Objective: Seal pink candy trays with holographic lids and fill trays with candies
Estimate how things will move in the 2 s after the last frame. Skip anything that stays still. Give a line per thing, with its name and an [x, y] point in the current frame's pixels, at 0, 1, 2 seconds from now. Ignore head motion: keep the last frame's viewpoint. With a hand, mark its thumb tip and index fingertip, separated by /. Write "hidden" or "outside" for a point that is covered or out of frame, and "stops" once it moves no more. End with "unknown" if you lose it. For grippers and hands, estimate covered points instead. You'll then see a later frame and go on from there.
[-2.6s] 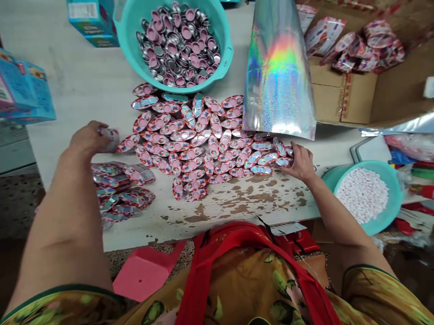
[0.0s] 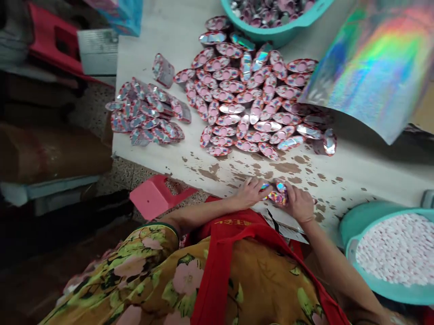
bunch of blue-topped candy packs: [275, 192] [154, 147] hidden
left hand: [262, 193]/[271, 187] [157, 151]/[147, 138] [297, 147]/[297, 146]
right hand: [277, 197]/[284, 181] [166, 154]/[154, 142] [319, 146]/[330, 136]

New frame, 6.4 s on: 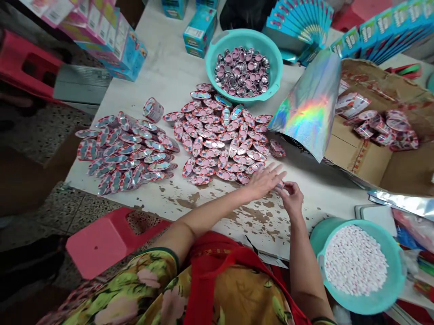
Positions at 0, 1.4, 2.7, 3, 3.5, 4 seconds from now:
blue-topped candy pack: [201, 95] [202, 90] [150, 105] stops
blue-topped candy pack: [222, 100] [222, 100] [223, 103] [219, 105] [195, 79] [139, 85]
left hand: [272, 180]/[282, 175] [203, 100]/[204, 92] [218, 105]/[217, 103] [206, 108]/[207, 102] [192, 86]/[186, 74] [181, 83]/[177, 92]
right hand: [275, 186]/[282, 184] [267, 177]/[277, 176] stops

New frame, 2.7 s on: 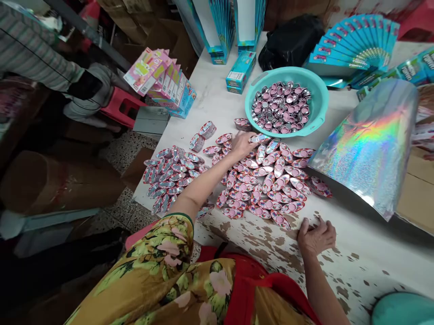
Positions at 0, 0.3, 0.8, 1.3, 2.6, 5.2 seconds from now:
blue-topped candy pack: [259, 139] [256, 141] [235, 123] [192, 137] [186, 135] [186, 135]
cluster of pink candy trays: [263, 179] [263, 179] [263, 179] [263, 179] [263, 179] [257, 189]
left hand: [255, 141]/[253, 138] [243, 145]/[244, 138] [233, 128]/[228, 118] [225, 130]/[219, 134] [177, 133]/[175, 138] [240, 163]/[235, 159]
right hand: [306, 219]/[319, 217] [305, 219]/[318, 218] [305, 220]/[319, 219] [304, 220]/[318, 219] [312, 210]/[326, 210] [247, 162]/[252, 160]

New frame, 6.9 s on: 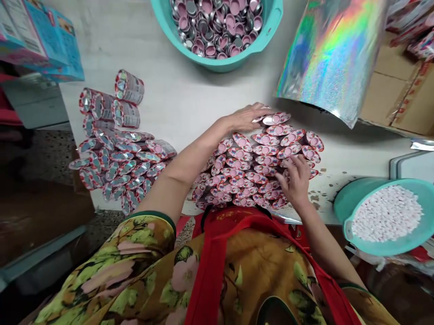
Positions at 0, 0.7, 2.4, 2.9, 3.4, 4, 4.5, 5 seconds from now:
cluster of pink candy trays: [256, 164] [259, 155] [265, 147] [263, 151] [266, 157] [266, 157] [266, 157] [273, 159]
small holographic sheet: hidden hidden hidden [267, 257] [257, 311] [234, 293] [219, 254] [239, 260]
left hand: [268, 119]/[270, 104] [220, 208]/[212, 184] [248, 206]/[242, 187] [223, 176]/[207, 167] [253, 222]/[252, 207] [211, 207]/[209, 205] [199, 165]/[197, 146] [230, 149]/[221, 133]
right hand: [276, 174]/[281, 156] [235, 199]/[229, 185] [279, 201]/[303, 191] [277, 226]/[275, 224] [268, 226]/[267, 224] [243, 218]/[238, 210] [233, 210]/[234, 199] [248, 195]/[247, 202]

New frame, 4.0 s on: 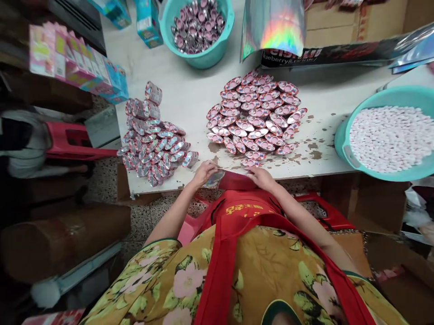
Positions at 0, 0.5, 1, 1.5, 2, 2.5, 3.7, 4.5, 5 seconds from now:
cluster of pink candy trays: [255, 117] [255, 117] [260, 114] [263, 107] [265, 109] stops
small holographic sheet: [231, 180] [215, 154] [231, 155] [231, 155] [231, 155] [229, 167] [234, 168] [231, 156] [221, 201]
left hand: [217, 168]/[216, 171] [201, 125]/[199, 119] [223, 113]/[217, 109] [238, 159]/[228, 133] [263, 150]/[247, 133] [240, 172]/[240, 168] [246, 179]/[249, 178] [216, 153]/[219, 150] [207, 171]/[211, 172]
right hand: [248, 174]/[243, 171] [238, 170]/[239, 164] [248, 153]/[251, 165] [280, 160]/[300, 160] [290, 144]/[307, 139] [259, 158]/[282, 150] [252, 173]/[251, 177] [229, 180]/[229, 184] [235, 173]/[243, 155]

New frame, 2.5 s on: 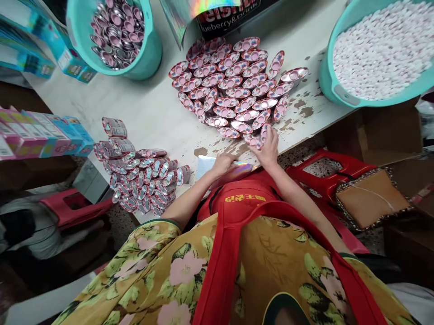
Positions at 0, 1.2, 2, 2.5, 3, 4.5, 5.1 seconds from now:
small holographic sheet: [220, 168] [224, 167] [206, 161] [215, 220] hidden [401, 314] outside
left hand: [238, 165]/[237, 161] [246, 170]/[250, 167] [201, 160]/[204, 155] [201, 182]/[206, 180] [206, 187]/[213, 183] [303, 176]/[301, 158] [288, 201]/[290, 181]
right hand: [250, 142]/[270, 123] [250, 161]/[251, 165] [227, 181]/[229, 184] [229, 171]/[229, 148] [283, 156]/[271, 149] [369, 235]/[353, 221] [339, 243]/[361, 228]

